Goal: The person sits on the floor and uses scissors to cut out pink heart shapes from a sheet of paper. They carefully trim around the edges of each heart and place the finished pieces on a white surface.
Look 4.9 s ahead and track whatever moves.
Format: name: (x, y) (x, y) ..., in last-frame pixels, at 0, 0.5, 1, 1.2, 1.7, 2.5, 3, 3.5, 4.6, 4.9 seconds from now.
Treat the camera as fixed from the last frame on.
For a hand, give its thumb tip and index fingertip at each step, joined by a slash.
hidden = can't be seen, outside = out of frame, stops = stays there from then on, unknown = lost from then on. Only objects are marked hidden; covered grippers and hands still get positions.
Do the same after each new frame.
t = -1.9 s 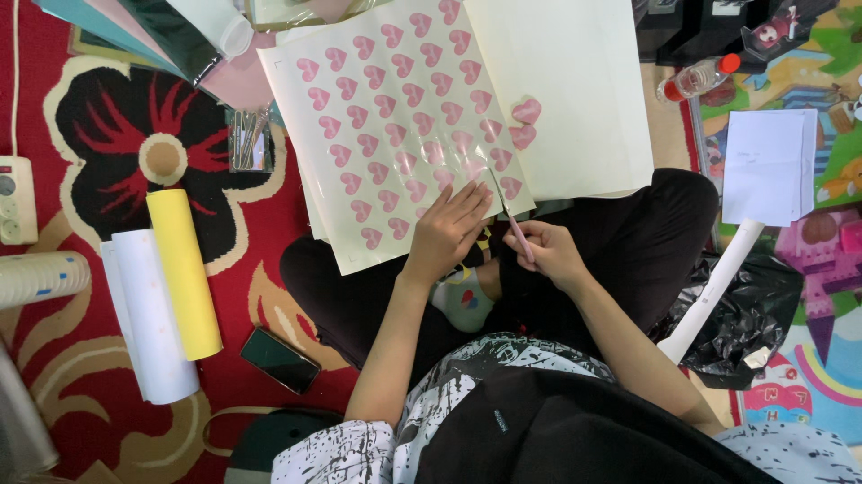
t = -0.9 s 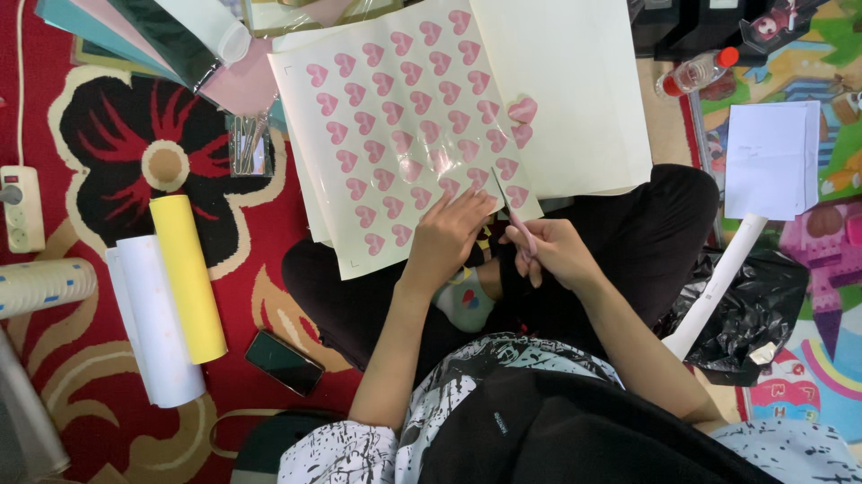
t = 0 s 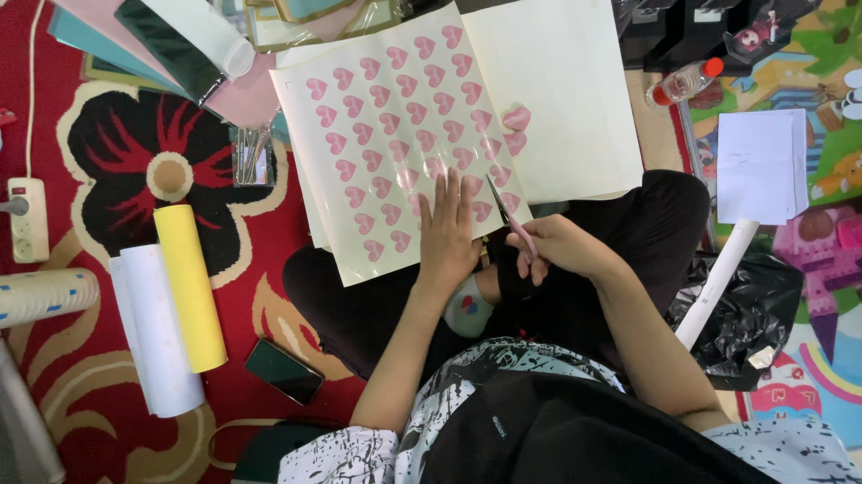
pink-handled scissors: (510, 221) (515, 220) (509, 222) (514, 216) (502, 210) (500, 215) (502, 216) (507, 221) (495, 209) (495, 207)
sheet of pink heart stickers: (399, 141) (400, 143) (399, 145) (399, 144) (399, 149) (398, 153) (399, 159) (400, 166) (403, 177) (403, 180)
left hand: (475, 239)/(467, 178) (464, 224)/(483, 180) (463, 225)/(480, 180) (463, 226)/(477, 182) (466, 231)/(480, 189) (467, 232)/(482, 193) (466, 237)/(482, 195) (465, 243)/(479, 203) (463, 253)/(481, 208) (467, 252)/(482, 208)
right hand: (508, 239)/(514, 259) (524, 238)/(516, 249) (502, 228)/(507, 250) (524, 208)/(511, 239) (500, 225)/(501, 238) (500, 234)/(493, 232) (500, 236)/(494, 239) (506, 234)/(505, 244) (490, 228)/(492, 237) (491, 225)/(493, 235)

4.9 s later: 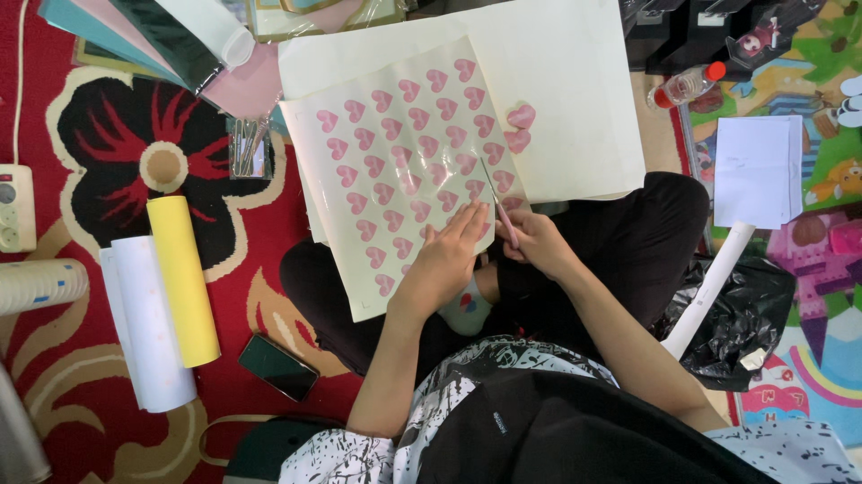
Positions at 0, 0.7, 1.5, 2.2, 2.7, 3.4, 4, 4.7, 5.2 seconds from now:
pink-handled scissors: (498, 206) (503, 206) (503, 216) (495, 211) (497, 212) (492, 200) (491, 198) (494, 199) (487, 193)
sheet of pink heart stickers: (407, 176) (412, 198) (413, 217) (408, 226) (409, 227) (411, 227) (410, 232) (404, 241) (403, 243)
left hand: (470, 250)/(486, 206) (485, 271)/(498, 229) (465, 179)/(456, 142) (468, 189)/(467, 154) (467, 187)/(468, 153) (468, 193)/(471, 159) (467, 197)/(474, 163) (470, 205)/(475, 171) (469, 204)/(474, 171)
right hand: (494, 223)/(495, 233) (496, 224)/(498, 233) (500, 237)/(500, 242) (484, 228)/(492, 242) (491, 232)/(491, 239) (481, 211)/(486, 225) (477, 206)/(480, 220) (484, 209)/(489, 228) (474, 201)/(479, 219)

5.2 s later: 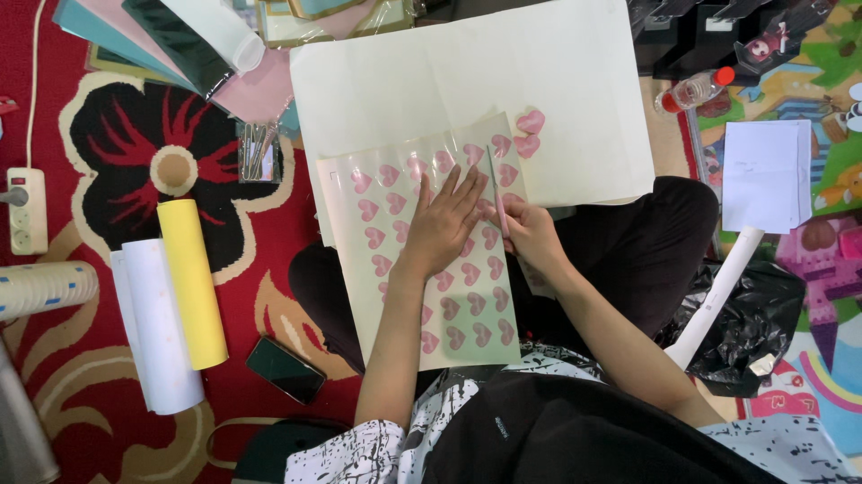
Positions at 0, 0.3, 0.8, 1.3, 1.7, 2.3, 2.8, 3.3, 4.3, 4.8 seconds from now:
pink-handled scissors: (498, 199) (500, 192) (497, 189) (495, 183) (492, 176) (491, 170) (489, 170) (491, 170) (480, 196) (505, 182)
sheet of pink heart stickers: (415, 249) (414, 248) (411, 248) (415, 248) (413, 247) (414, 245) (414, 247) (417, 250) (356, 140) (357, 137)
left hand: (482, 210)/(486, 177) (480, 212)/(488, 179) (481, 212)/(488, 179) (482, 210)/(488, 179) (481, 210)/(487, 178) (480, 212)/(488, 179) (483, 212)/(488, 181) (486, 214)/(486, 181) (428, 106)/(427, 73) (506, 264)/(499, 258)
right hand: (486, 208)/(491, 225) (491, 202)/(494, 221) (486, 197)/(487, 215) (489, 193)/(485, 205) (486, 187)/(488, 203) (483, 179)/(486, 196) (483, 189)/(482, 194) (484, 188)/(485, 197) (478, 218)/(480, 219) (495, 205)/(492, 202)

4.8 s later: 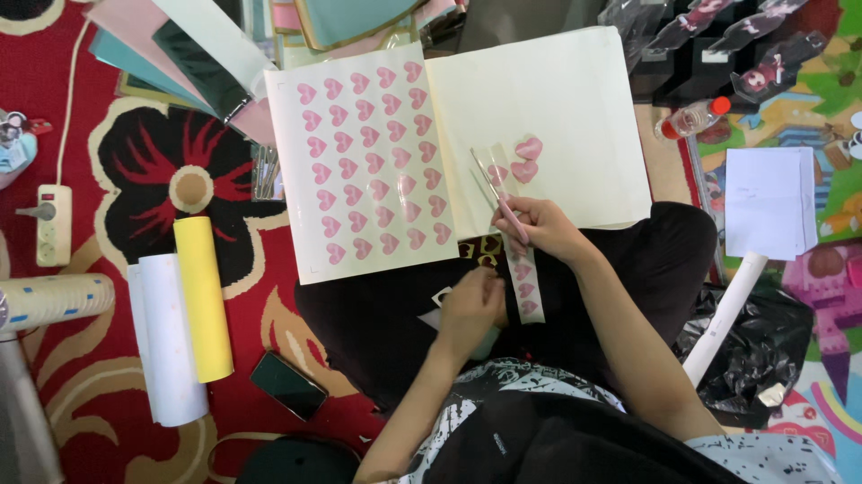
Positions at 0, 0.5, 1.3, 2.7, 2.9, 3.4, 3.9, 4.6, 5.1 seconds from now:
pink-handled scissors: (502, 203) (556, 230) (583, 187) (523, 221) (527, 220) (527, 220) (526, 222) (509, 215) (498, 213)
strip of pink heart stickers: (515, 235) (518, 245) (462, 179) (454, 183) (457, 185) (460, 186) (458, 187) (435, 197) (406, 203)
single pink heart sticker piece: hidden hidden hidden (531, 170) (534, 167) (538, 166) (538, 167) (522, 179) (507, 183)
left hand: (504, 282)/(498, 276) (520, 290)/(516, 283) (491, 195)/(473, 171) (495, 170)/(507, 163) (501, 172)/(512, 173) (502, 176)/(514, 176) (501, 178)/(515, 175) (488, 196)/(501, 191) (473, 194)/(489, 189)
right hand: (492, 225)/(490, 222) (551, 262)/(540, 234) (562, 197)/(561, 197) (513, 235)/(502, 243) (517, 235)/(507, 241) (516, 238)/(509, 237) (515, 242)/(513, 243) (496, 236)/(498, 241) (486, 229)/(490, 239)

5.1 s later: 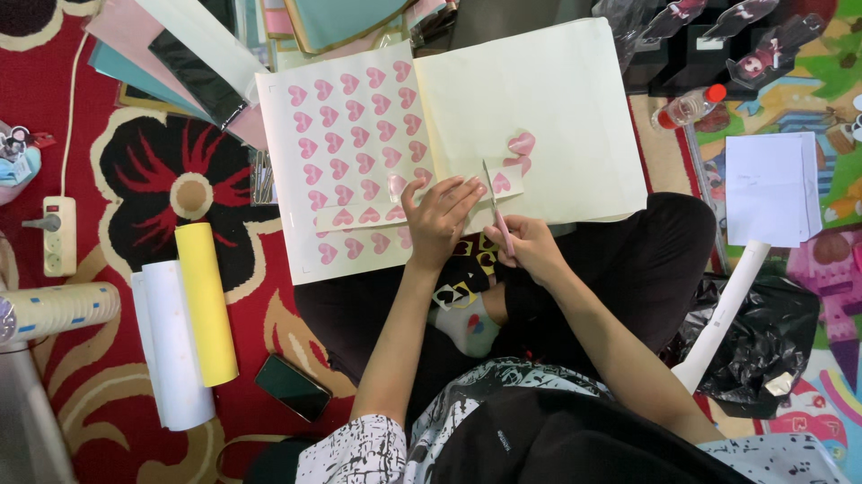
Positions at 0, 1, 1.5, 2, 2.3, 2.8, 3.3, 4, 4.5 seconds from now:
pink-handled scissors: (497, 212) (521, 213) (537, 235) (529, 214) (514, 216) (504, 217) (497, 221) (512, 235) (520, 235)
strip of pink heart stickers: (404, 206) (392, 208) stops
single pink heart sticker piece: (504, 181) (499, 185) (502, 191) (477, 164) (481, 175) (470, 178) (455, 173) (467, 165) (494, 176)
left hand: (471, 194)/(486, 188) (476, 188)/(475, 183) (501, 189)/(491, 181) (476, 175)/(455, 135) (480, 177)/(462, 151) (468, 188)/(449, 164) (455, 177)/(451, 161) (478, 190)/(451, 158) (495, 200)/(475, 179)
right hand: (485, 229)/(490, 239) (505, 234)/(506, 225) (548, 265)/(536, 250) (525, 249)/(514, 219) (514, 243)/(504, 227) (504, 242)/(494, 230) (495, 248)/(490, 239) (513, 264)/(502, 253) (522, 267)/(502, 254)

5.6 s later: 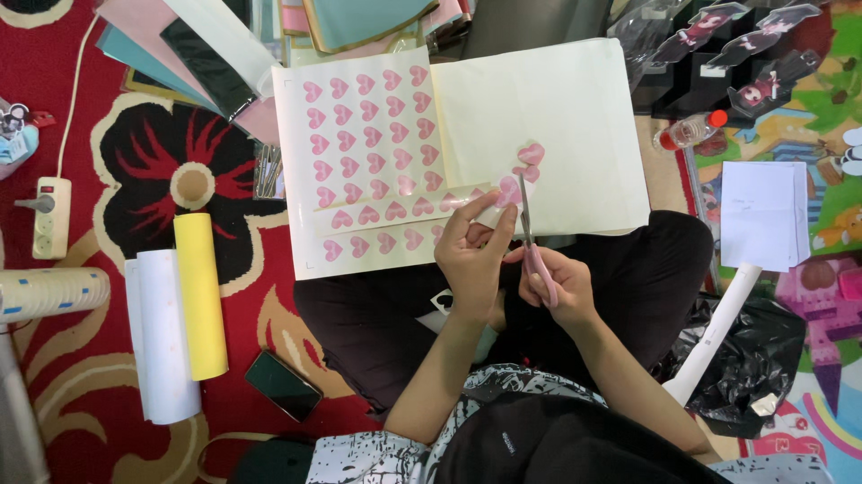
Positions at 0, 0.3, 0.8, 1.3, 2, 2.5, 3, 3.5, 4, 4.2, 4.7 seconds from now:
pink-handled scissors: (529, 243) (528, 243) (532, 243) (534, 244) (536, 245) (532, 256) (541, 259) stops
single pink heart sticker piece: (509, 191) (508, 190) (511, 189) (513, 189) (512, 190) (509, 199) (524, 211) stops
left hand: (510, 211)/(490, 199) (509, 208)/(488, 191) (513, 207)/(492, 190) (519, 209)/(496, 193) (518, 212)/(497, 192) (523, 215)/(509, 197) (535, 219)/(525, 210) (532, 225)/(518, 224) stops
right hand: (531, 274)/(513, 259) (529, 273)/(511, 261) (528, 273)/(514, 259) (528, 275)/(518, 261) (528, 276)/(520, 263) (528, 290)/(516, 272) (535, 296)/(522, 276) (545, 298)/(525, 273) (549, 303)/(521, 279) (540, 302)/(523, 281) (539, 299)/(525, 277)

